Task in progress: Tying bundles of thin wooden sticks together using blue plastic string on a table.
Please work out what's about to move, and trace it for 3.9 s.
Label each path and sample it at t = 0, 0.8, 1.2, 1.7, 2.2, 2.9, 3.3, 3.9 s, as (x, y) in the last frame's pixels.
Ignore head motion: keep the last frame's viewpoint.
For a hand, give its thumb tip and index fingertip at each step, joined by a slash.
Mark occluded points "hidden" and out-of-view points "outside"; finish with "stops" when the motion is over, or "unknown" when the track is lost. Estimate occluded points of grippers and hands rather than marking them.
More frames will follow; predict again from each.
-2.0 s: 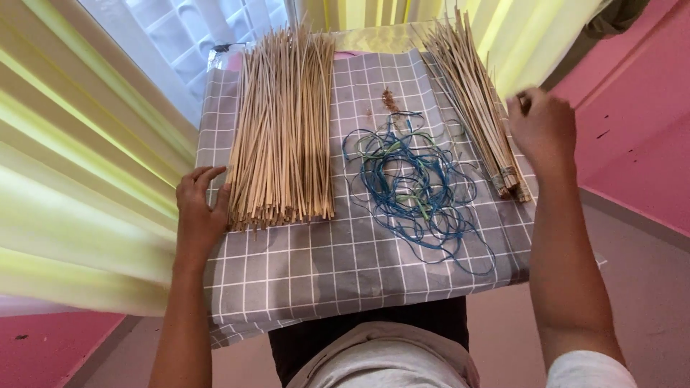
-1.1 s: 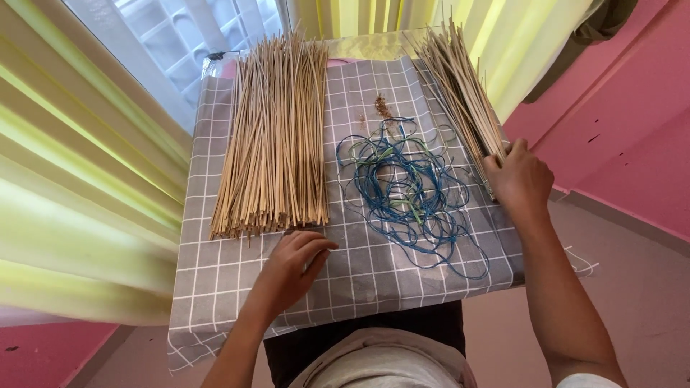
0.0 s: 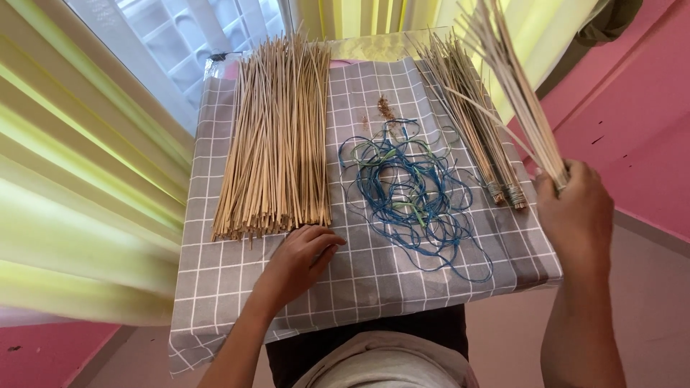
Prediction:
small bundle of thin wooden sticks: (521, 95) (323, 51) (301, 58) (303, 56) (302, 60) (293, 82) (305, 86) (301, 87)
piece of pale blue-grey plastic string: (561, 179) (362, 143) (340, 139) (329, 143) (330, 148) (318, 171) (318, 175) (320, 180)
left hand: (336, 249)/(344, 241) (335, 82)/(338, 70) (317, 66)/(321, 76) (321, 67)/(321, 74) (311, 74)/(324, 67) (308, 111)/(312, 118) (316, 121)/(308, 122) (324, 120)/(322, 132)
right hand: (542, 170)/(554, 176) (355, 102)/(340, 121) (342, 105)/(332, 136) (341, 134)/(337, 127) (333, 161)/(331, 134) (328, 162)/(325, 157) (323, 175)/(322, 172) (320, 177)/(324, 176)

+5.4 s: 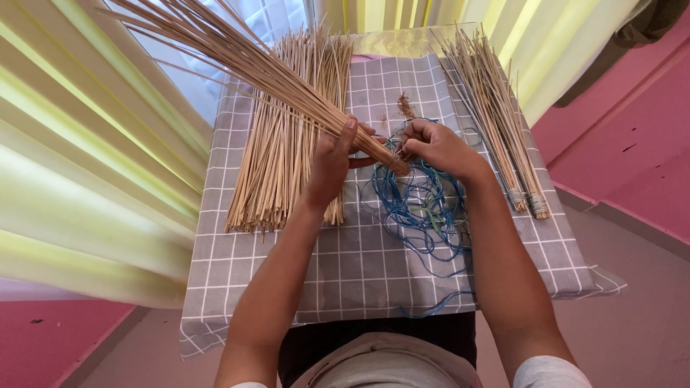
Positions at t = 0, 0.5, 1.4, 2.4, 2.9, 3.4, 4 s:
small bundle of thin wooden sticks: (275, 81) (274, 84) (264, 82) (312, 90) (271, 103) (281, 109) (283, 119)
piece of pale blue-grey plastic string: (397, 160) (385, 155) (392, 154) (413, 123) (413, 128) stops
left hand: (352, 122)/(356, 123) (351, 124)/(356, 124) (348, 121)/(355, 120) (344, 121)/(323, 137) (289, 141)/(263, 150) (293, 146)/(273, 155) (299, 154)/(272, 151)
right hand: (407, 144)/(401, 145) (378, 150)/(374, 148) (380, 159)/(374, 152) (420, 111)/(420, 112) (419, 121)/(417, 123) stops

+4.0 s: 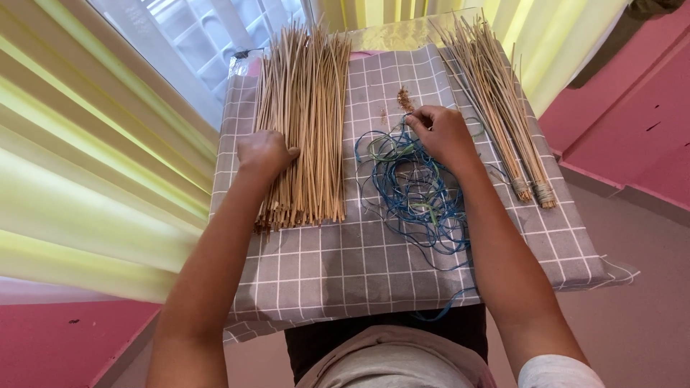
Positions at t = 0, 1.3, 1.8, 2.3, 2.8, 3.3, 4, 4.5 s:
piece of blue plastic string: (450, 304) (450, 304) (450, 304) (450, 304) (450, 304) (450, 304) (450, 304) (536, 289)
left hand: (299, 154)/(274, 153) (307, 138)/(281, 117) (302, 217)/(286, 177) (323, 232)/(316, 194) (322, 227)/(319, 198) (347, 202)/(347, 188) (452, 245)/(466, 233) (521, 268)/(527, 274)
right hand: (411, 117)/(410, 120) (416, 108)/(413, 111) (421, 98)/(415, 105) (419, 100)/(413, 108) (431, 91)/(425, 101) (500, 122)/(507, 128) (509, 80)/(510, 98) (560, 91)/(543, 104)

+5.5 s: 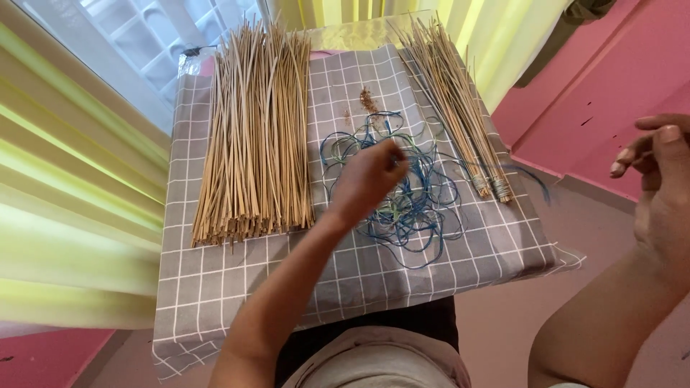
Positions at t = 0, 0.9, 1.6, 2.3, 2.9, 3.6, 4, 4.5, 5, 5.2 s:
piece of blue plastic string: (474, 164) (398, 151) (406, 158) hidden hidden hidden hidden hidden hidden hidden
piece of pale blue-grey plastic string: hidden hidden hidden hidden (380, 118) (320, 95) (329, 66) (395, 112) (355, 47) (372, 69)
left hand: (407, 166)/(405, 166) (374, 148)/(378, 144) (369, 146)/(375, 140) (375, 198)/(359, 207) (372, 121)/(372, 125) (230, 49)/(252, 53) (227, 69)/(246, 74) (385, 54)/(404, 59) (300, 63)/(315, 66) (316, 81)/(324, 85)
right hand: (660, 126)/(638, 125) (429, 161)/(422, 155) (435, 178)/(436, 171) (440, 174)/(444, 163) (385, 175)/(393, 147) (360, 152)/(362, 149) (422, 93)/(419, 80) (376, 153)/(382, 122) (430, 92)/(427, 56) (427, 102)/(424, 69)

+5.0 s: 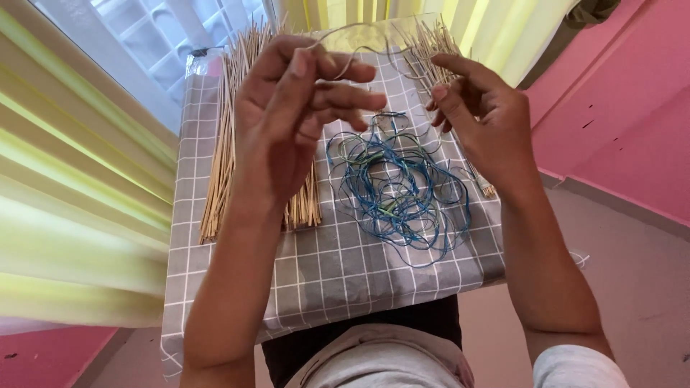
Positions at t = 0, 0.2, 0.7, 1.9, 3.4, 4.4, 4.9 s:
small bundle of thin wooden sticks: (433, 71) (433, 71) (433, 71) (450, 88) (258, 62) (285, 78) (282, 82)
piece of pale blue-grey plastic string: (367, 47) (382, 69) (392, 162) hidden hidden hidden hidden
piece of pale blue-grey plastic string: hidden hidden hidden hidden (302, 145) (311, 170) (309, 171)
left hand: (317, 61)/(331, 65) (329, 79)/(337, 84) (360, 159)/(360, 160) (349, 151)/(329, 141) (268, 79)/(287, 83) (291, 107)/(312, 111) (285, 105)/(311, 104)
right hand: (436, 91)/(434, 57) (433, 101)/(431, 70) (437, 186)/(435, 169) (485, 146)/(498, 142) (316, 135)/(308, 127) (309, 172)/(314, 168) (313, 173)/(316, 169)

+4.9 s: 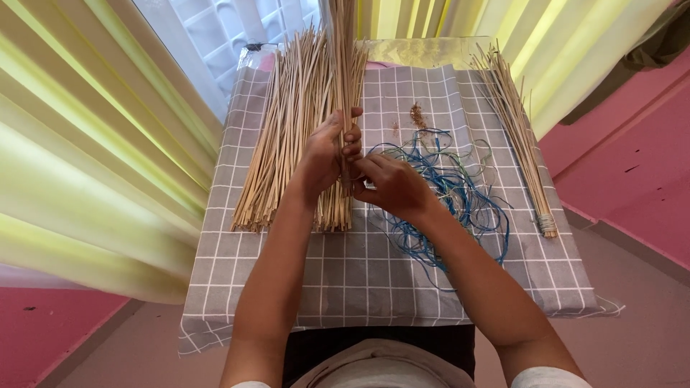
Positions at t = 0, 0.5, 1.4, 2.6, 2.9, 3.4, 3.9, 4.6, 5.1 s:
small bundle of thin wooden sticks: (343, 86) (331, 85) (328, 89) (280, 86) (291, 93) (310, 107) (324, 109) (342, 100) (291, 118)
piece of pale blue-grey plastic string: (348, 176) (343, 172) (352, 173) (372, 157) (400, 146) (431, 132) (439, 171) (461, 202) (454, 209)
left hand: (336, 108)/(361, 110) (326, 106)/(348, 108) (317, 102)/(349, 110) (297, 103)/(321, 113) (321, 107)/(345, 114) (347, 120)/(369, 127) (376, 134)/(396, 144) (348, 103)/(369, 118) (306, 125)/(292, 141)
right hand: (352, 178)/(356, 175) (353, 174)/(347, 164) (356, 177)/(359, 172) (377, 156)/(374, 153) (405, 131)/(403, 131) (453, 133)/(458, 138) (423, 172)/(430, 156) (463, 214)/(467, 188) (465, 222)/(465, 206)

